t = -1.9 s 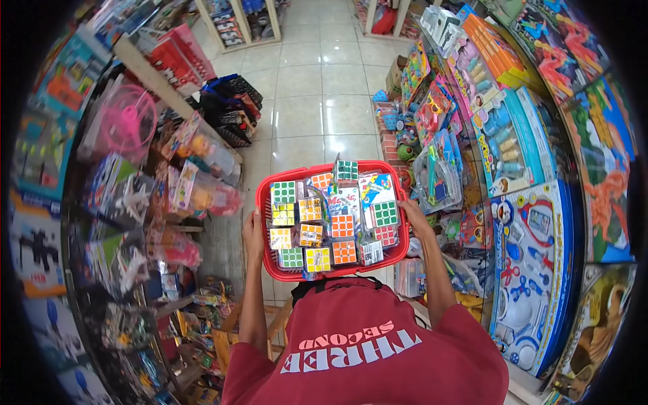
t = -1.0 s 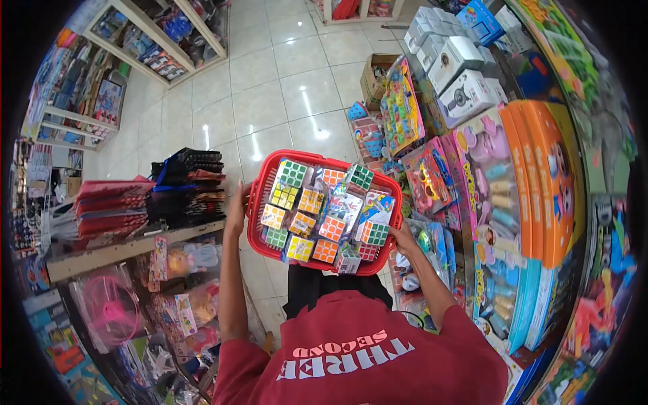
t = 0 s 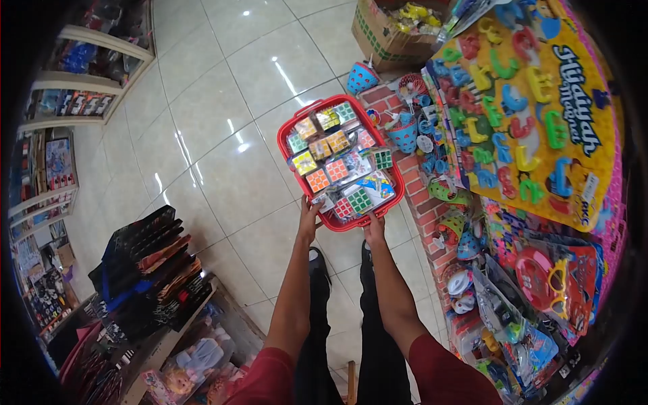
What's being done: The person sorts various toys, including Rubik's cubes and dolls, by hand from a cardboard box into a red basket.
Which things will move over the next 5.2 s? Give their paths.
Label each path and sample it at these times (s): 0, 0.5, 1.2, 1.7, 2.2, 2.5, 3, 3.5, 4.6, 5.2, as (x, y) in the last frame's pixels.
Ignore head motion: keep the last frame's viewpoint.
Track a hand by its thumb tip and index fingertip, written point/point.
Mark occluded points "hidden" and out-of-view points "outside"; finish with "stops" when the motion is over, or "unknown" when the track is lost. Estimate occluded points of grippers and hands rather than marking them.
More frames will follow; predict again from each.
left hand: (322, 201)/(307, 194) (334, 250)/(319, 233) (317, 382)/(316, 371) outside outside outside outside outside outside outside
right hand: (367, 210)/(371, 203) (379, 237)/(382, 227) (422, 342)/(419, 335) (385, 374)/(383, 365) outside/(362, 403) outside outside outside outside outside

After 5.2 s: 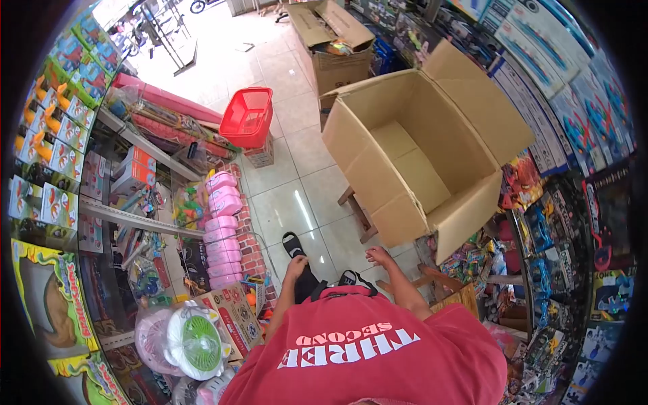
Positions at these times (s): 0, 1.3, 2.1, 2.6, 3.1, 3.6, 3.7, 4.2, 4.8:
empty red plastic basket: (247, 117) (247, 117) (247, 109) (238, 64) (252, 37) (316, 43) (334, 55) (414, 184) (476, 317)
left hand: (307, 256)/(308, 257) (235, 154)/(234, 159) (224, 127)/(222, 130) (200, 67)/(203, 63) (201, 46)/(209, 33) (239, 36)/(261, 17) (252, 39)/(277, 19) (331, 110)/(378, 83) (458, 242)/(496, 232)
right hand: (365, 251)/(365, 252) (263, 126)/(264, 128) (259, 114)/(262, 112) (253, 65)/(260, 63) (239, 52)/(266, 38) (273, 89)/(325, 69) (284, 115)/(343, 96) (327, 279)/(392, 294) (396, 372)/(430, 387)

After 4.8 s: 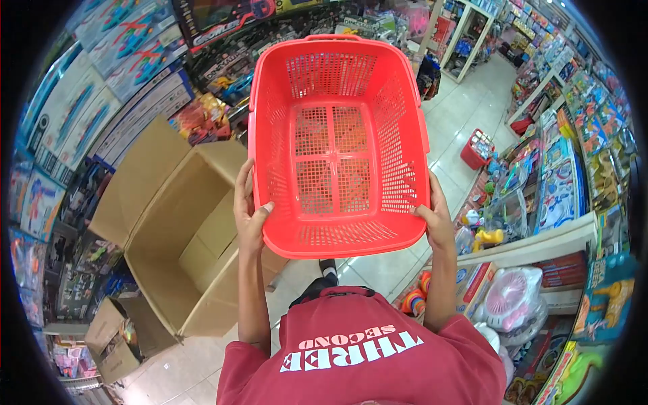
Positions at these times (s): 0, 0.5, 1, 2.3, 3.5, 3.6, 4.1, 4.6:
empty red plastic basket: (338, 148) (354, 118) (355, 124) (335, 118) stops
empty open cardboard box: (187, 238) (187, 238) (187, 238) (187, 238) (199, 236) (196, 238) (218, 264) (247, 342)
left hand: (272, 204)/(251, 161) (311, 143)/(301, 118) (335, 144)/(325, 127) (362, 255)/(362, 261) (210, 277)/(211, 307) (214, 280)/(215, 305) (263, 314)/(250, 326) (301, 378)/(292, 392)
right hand: (415, 209)/(419, 166) (406, 143)/(407, 133) (394, 133)/(391, 126) (394, 188)/(393, 190) (247, 177)/(244, 169) (243, 177)/(239, 168) (214, 179)/(201, 152) (197, 266)/(183, 260)

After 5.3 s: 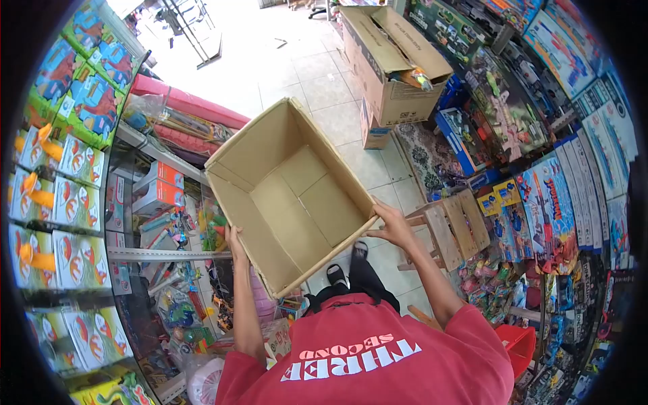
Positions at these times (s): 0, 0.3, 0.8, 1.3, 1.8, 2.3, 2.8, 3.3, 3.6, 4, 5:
empty open cardboard box: (291, 197) (294, 160) (296, 123) (295, 134) (287, 125) stops
bagged blonde doll in blue dress: (413, 78) (413, 78) (413, 78) (413, 78) (413, 78) (413, 78) (413, 78) (413, 78) (413, 78) (421, 76) (419, 93)
left hand: (238, 227)/(238, 219) (242, 177)/(245, 169) (257, 134)/(252, 125) (272, 161)/(263, 153) (262, 153)/(260, 150) (264, 160)/(255, 160) (292, 191)/(292, 197) (338, 114)/(337, 118) (375, 55)/(368, 56) (381, 53)/(373, 55) (372, 51)/(378, 60)
right hand: (368, 234)/(377, 216) (351, 180)/(361, 165) (331, 126)/(336, 111) (331, 146)/(333, 135) (312, 126)/(318, 118) (315, 136)/(321, 128) (365, 181)/(368, 186) (409, 138)/(408, 142) (449, 83)/(449, 88) (439, 65)/(443, 63) (429, 58)/(415, 64)

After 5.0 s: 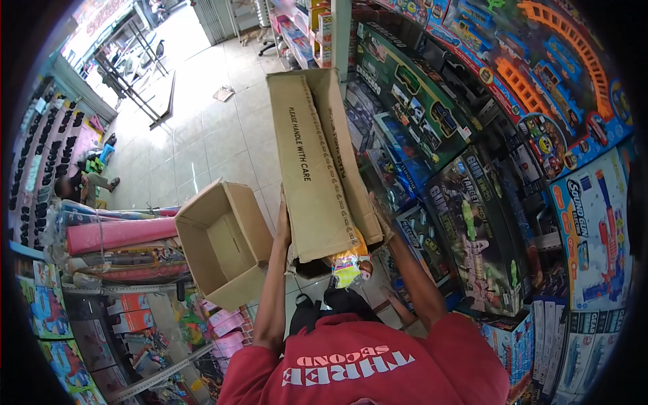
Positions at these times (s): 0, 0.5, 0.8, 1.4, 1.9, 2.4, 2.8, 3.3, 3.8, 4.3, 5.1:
long printed cardboard box of dolls: (322, 170) (310, 230) (305, 291) (374, 390) (412, 390) (418, 398) (426, 400) (427, 402) (427, 404) outside outside
bagged blonde doll in blue dress: (349, 258) (331, 341) (312, 395) outside outside outside outside outside outside (443, 404) (443, 404)
left hand: (281, 200)/(297, 198) (251, 280)/(268, 262) (249, 342)/(260, 317) outside outside outside outside outside outside outside/(424, 398) outside
right hand: (370, 192)/(351, 196) (344, 291)/(332, 270) (323, 378)/(320, 342) outside outside outside outside outside outside outside outside

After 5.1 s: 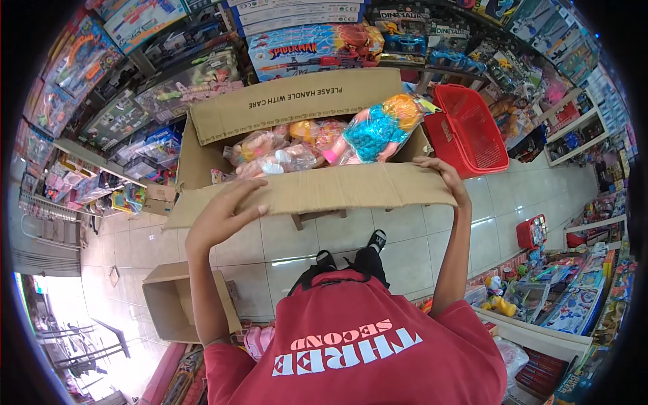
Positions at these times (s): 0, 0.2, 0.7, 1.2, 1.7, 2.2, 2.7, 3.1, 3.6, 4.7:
long printed cardboard box of dolls: (299, 147) (300, 153) (296, 139) (294, 131) (301, 125) (300, 106) (299, 103) (297, 121) (289, 126) (289, 126)
bagged blonde doll in blue dress: (375, 132) (375, 132) (375, 132) (375, 132) (375, 132) (375, 132) (375, 132) (381, 158) (352, 129) (197, 198)
left hand: (263, 208)/(262, 183) (277, 207)/(270, 181) (281, 184)/(274, 175) (271, 141)/(266, 125) (282, 120)/(287, 85) (266, 89)/(268, 79) (274, 61)/(265, 40) (275, 95)/(268, 72) (282, 102)/(289, 99) (160, 191)/(172, 180)
right hand: (447, 175)/(423, 168) (416, 185)/(414, 164) (405, 169)/(411, 158) (358, 133)/(355, 121) (338, 116)/(324, 87) (346, 82)/(335, 67) (345, 49)/(346, 28) (366, 136)/(362, 117) (346, 102)/(334, 92) (256, 181)/(243, 162)

